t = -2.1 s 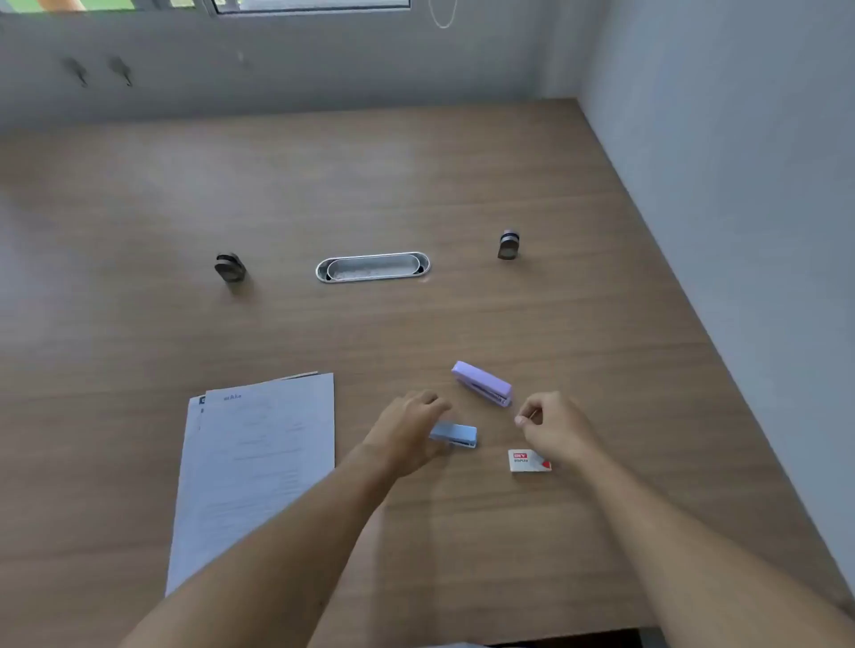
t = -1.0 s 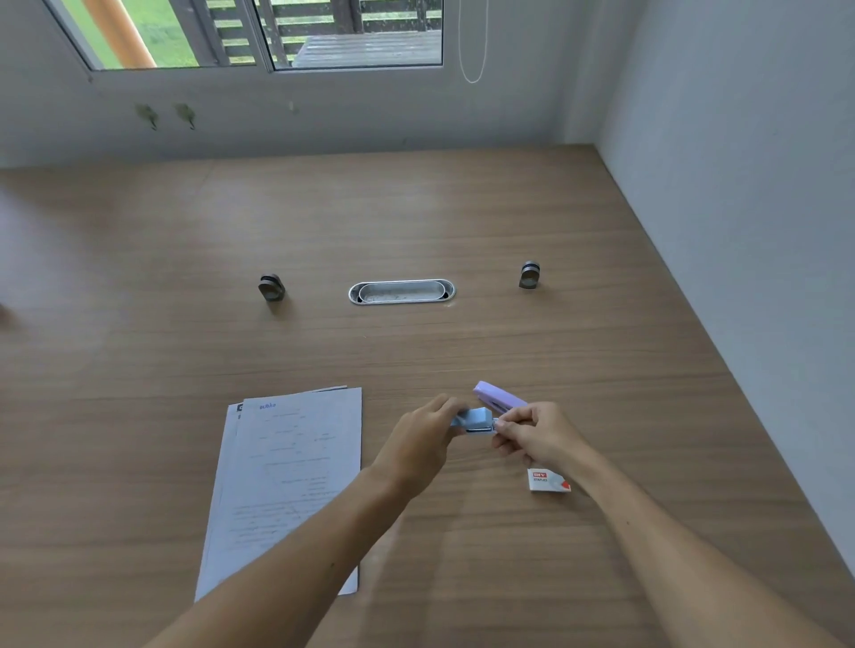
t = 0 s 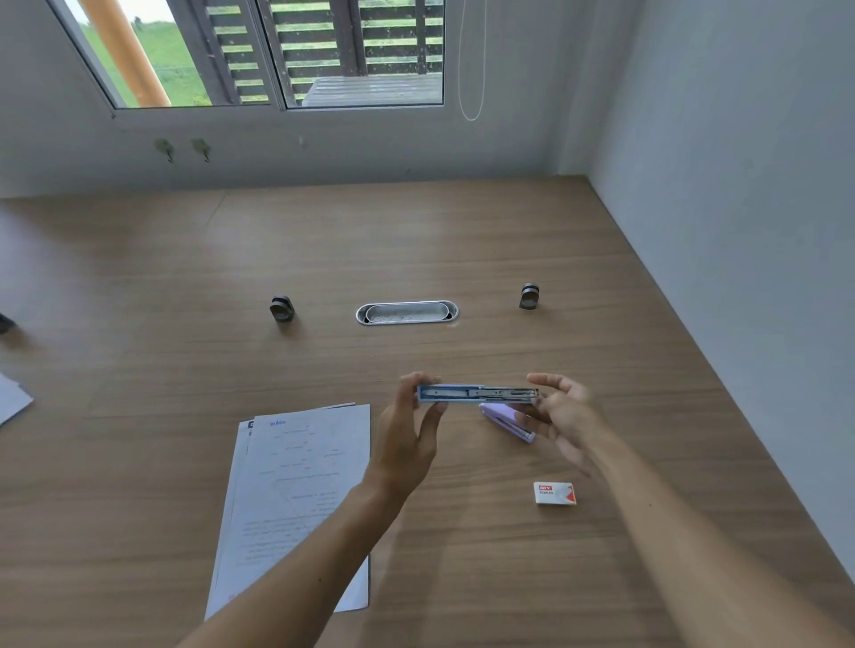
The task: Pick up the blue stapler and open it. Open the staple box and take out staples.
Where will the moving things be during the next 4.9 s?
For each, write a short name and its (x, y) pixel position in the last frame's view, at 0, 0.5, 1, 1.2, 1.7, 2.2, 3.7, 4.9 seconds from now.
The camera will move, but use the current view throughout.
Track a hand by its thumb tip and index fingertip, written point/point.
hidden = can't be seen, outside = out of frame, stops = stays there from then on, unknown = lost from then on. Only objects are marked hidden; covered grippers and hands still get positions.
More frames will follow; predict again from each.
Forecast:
blue stapler: (476, 394) (465, 413) (482, 415) (477, 429) (475, 453) (483, 455) (521, 492) (521, 492)
small white and red staple box: (554, 493) (554, 493) (554, 493) (554, 493) (554, 493) (554, 493) (548, 464) (547, 455)
left hand: (439, 404)/(431, 382) (464, 429)/(457, 407) (477, 431)/(474, 421) (464, 449)/(463, 440) (458, 483)/(457, 471) (501, 482)/(499, 462) (527, 466)/(537, 455) (550, 472)/(546, 442)
right hand: (533, 404)/(526, 384) (518, 406)/(510, 393) (525, 421)/(516, 411) (548, 437)/(533, 431) (589, 474)/(577, 469) (606, 485)/(598, 482) (564, 466)/(563, 462) (601, 449)/(583, 447)

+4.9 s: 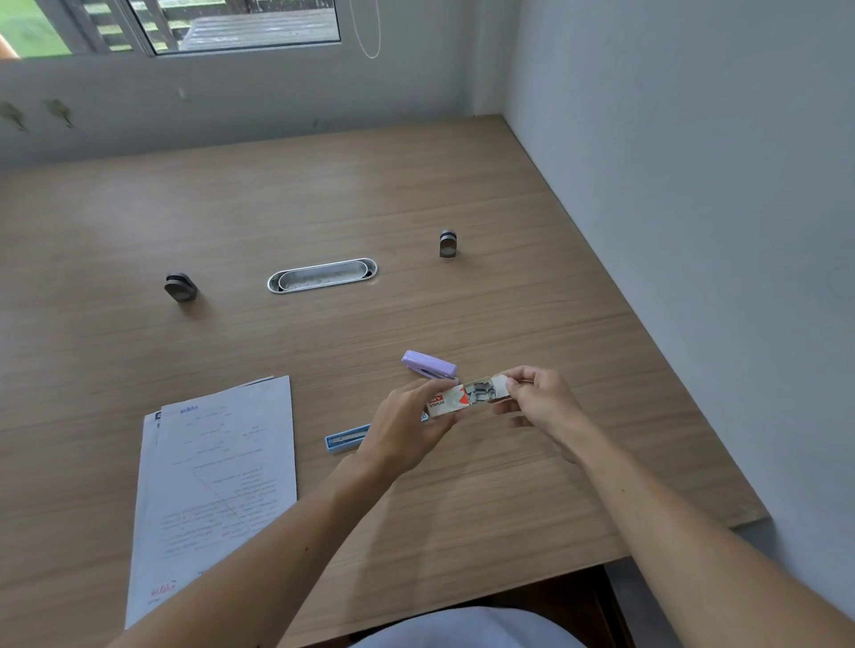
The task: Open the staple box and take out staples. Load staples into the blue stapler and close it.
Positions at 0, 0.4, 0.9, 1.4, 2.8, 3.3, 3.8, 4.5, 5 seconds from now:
blue stapler: (349, 438) (349, 438) (349, 438) (349, 438) (349, 438) (370, 408) (388, 393) (346, 382) (329, 388)
small white and red staple box: (461, 397) (459, 394) (454, 395) (450, 395) (457, 450) (450, 461) stops
strip of staples: (481, 391) (481, 391) (473, 392) (468, 390) (510, 363) (484, 375) (460, 387) (426, 374) (414, 376)
left hand: (461, 412)/(457, 385) (458, 408)/(455, 381) (457, 407)/(454, 380) (456, 408)/(451, 380) (452, 461)/(449, 435) (415, 448)/(403, 415) (395, 425)/(388, 422) (390, 404)/(381, 401) (387, 400)/(378, 397)
right hand: (512, 383)/(495, 383) (490, 389)/(487, 383) (479, 398)/(471, 391) (469, 399)/(470, 396) (514, 368)/(505, 361) (489, 382)/(482, 379) (465, 395)/(463, 389) (430, 386)/(431, 378) (418, 382)/(417, 375)

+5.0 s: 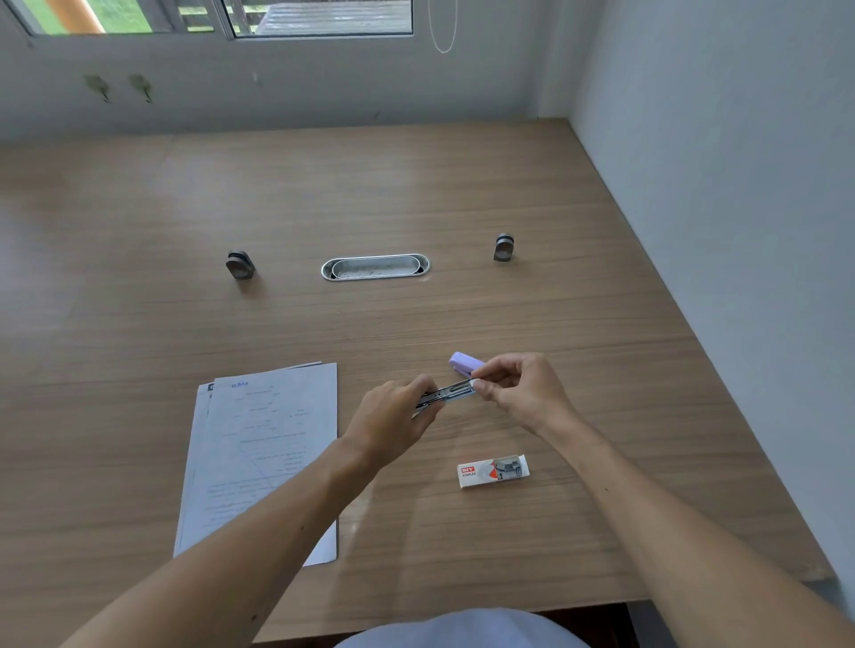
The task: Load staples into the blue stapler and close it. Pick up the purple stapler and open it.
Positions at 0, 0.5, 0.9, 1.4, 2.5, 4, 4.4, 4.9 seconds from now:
blue stapler: (444, 394) (441, 401) (439, 396) (427, 383) (437, 369) (436, 408) stops
purple stapler: (466, 365) (466, 365) (466, 365) (466, 365) hidden (485, 377) (486, 371) (497, 368)
left hand: (439, 401)/(430, 397) (441, 405)/(430, 401) (438, 403)/(430, 398) (431, 390)/(401, 358) (424, 361)/(433, 359) (463, 378)/(483, 362) (478, 373)/(482, 359) (484, 368)/(487, 353)
right hand: (473, 387)/(474, 380) (470, 393)/(469, 388) (483, 380)/(480, 375) (487, 375)/(480, 371) (464, 363)/(465, 361) (541, 380)/(538, 382) (522, 376)/(519, 381) (532, 375)/(524, 373)

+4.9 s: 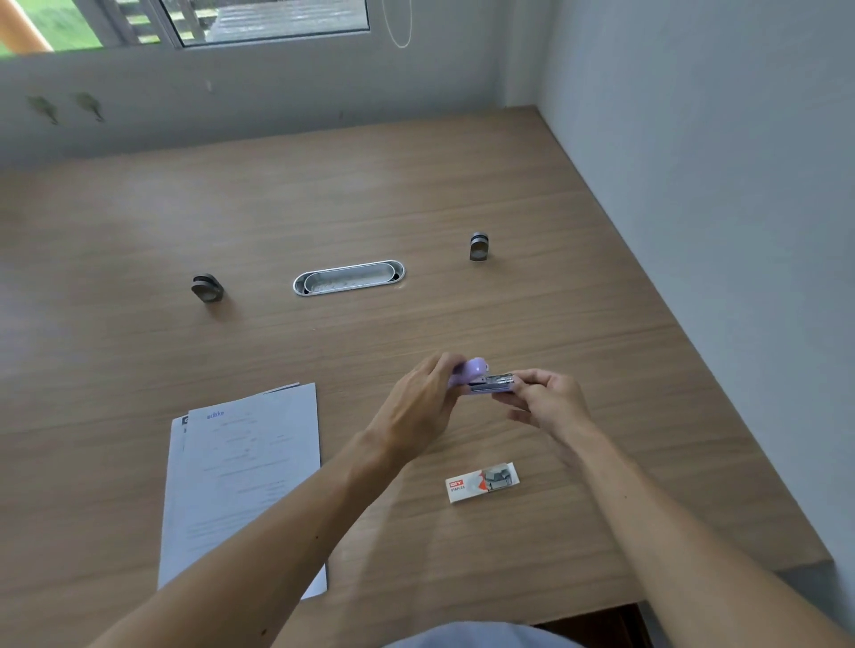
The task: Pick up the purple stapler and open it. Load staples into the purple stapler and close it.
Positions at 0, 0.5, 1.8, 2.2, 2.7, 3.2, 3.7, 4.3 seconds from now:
purple stapler: (477, 378) (474, 380) (433, 451) (435, 453) (437, 450) (437, 448) (441, 446) (433, 431)
strip of staples: hidden hidden hidden hidden hidden hidden (502, 459) (480, 408)
left hand: (461, 382)/(463, 366) (436, 380)/(426, 361) (423, 471)/(424, 455) (426, 472)/(429, 455) (428, 469)/(430, 453) (427, 465)/(428, 451) (428, 462)/(432, 448) (419, 446)/(424, 434)
right hand: (513, 382)/(505, 381) (532, 404)/(520, 388) (500, 485)/(492, 476) (503, 479)/(500, 480) (501, 479)/(496, 474) (501, 479)/(503, 478) (505, 458)/(506, 460) (489, 416)/(481, 405)

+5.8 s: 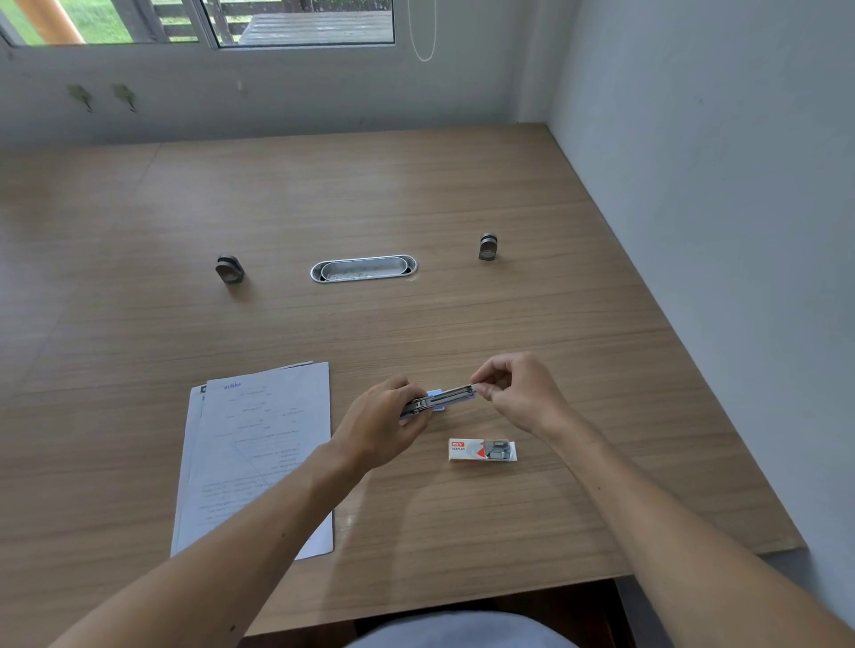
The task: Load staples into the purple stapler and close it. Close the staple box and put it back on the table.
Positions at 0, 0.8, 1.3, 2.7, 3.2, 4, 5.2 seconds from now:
purple stapler: (440, 399) (444, 387) (429, 357) (439, 354) (429, 363) (425, 369) (425, 369)
small white and red staple box: (482, 450) (482, 450) (482, 450) (482, 450) (482, 450) (485, 449) (501, 405)
left hand: (427, 410)/(430, 402) (438, 398)/(436, 382) (400, 351)/(416, 366) (422, 360)/(427, 349) (414, 371)/(418, 361) (476, 463)/(475, 423) (489, 424)/(485, 400)
right hand: (477, 390)/(473, 386) (479, 380)/(476, 374) (482, 368)/(481, 363) (478, 354)/(475, 350) (518, 388)/(517, 388) (544, 442)/(540, 446) (518, 404)/(519, 406)

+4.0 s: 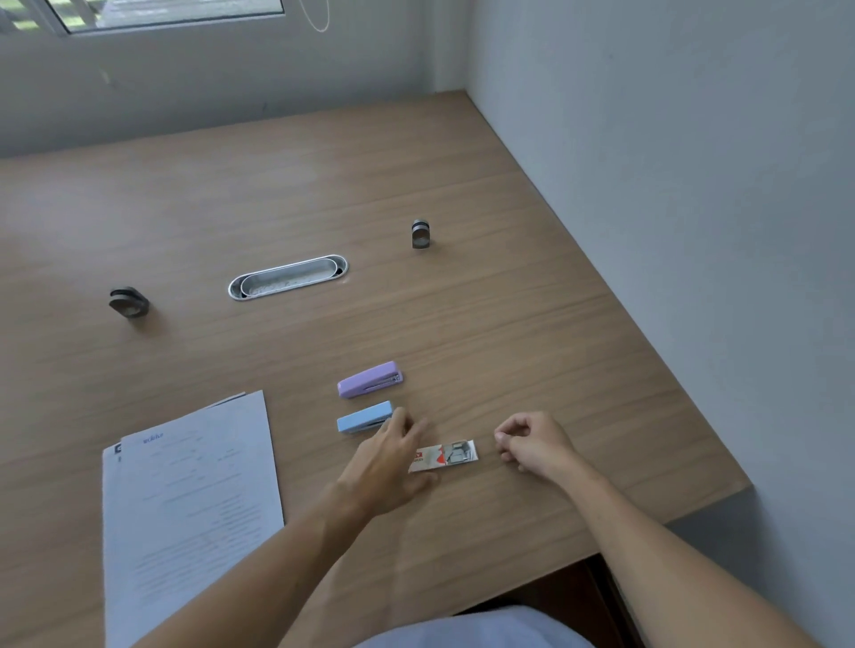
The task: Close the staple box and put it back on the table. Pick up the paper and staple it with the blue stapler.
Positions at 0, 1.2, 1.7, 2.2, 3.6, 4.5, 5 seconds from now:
small white and red staple box: (444, 456) (450, 412) (457, 431) (454, 454) stops
stack of printed paper sheets: (191, 510) (191, 510) (191, 510) (191, 510) (220, 508) (260, 471) (245, 489)
left hand: (436, 474)/(429, 431) (441, 436)/(434, 410) (406, 449)/(407, 427) (283, 450)/(285, 447) (124, 498)/(120, 512) (173, 436)/(178, 445) (152, 455)/(158, 466)
right hand: (502, 436)/(500, 441) (468, 407)/(470, 409) (472, 424)/(476, 421) (443, 409)/(446, 417) (262, 446)/(266, 461) (335, 414)/(343, 418) (386, 441)/(383, 415)

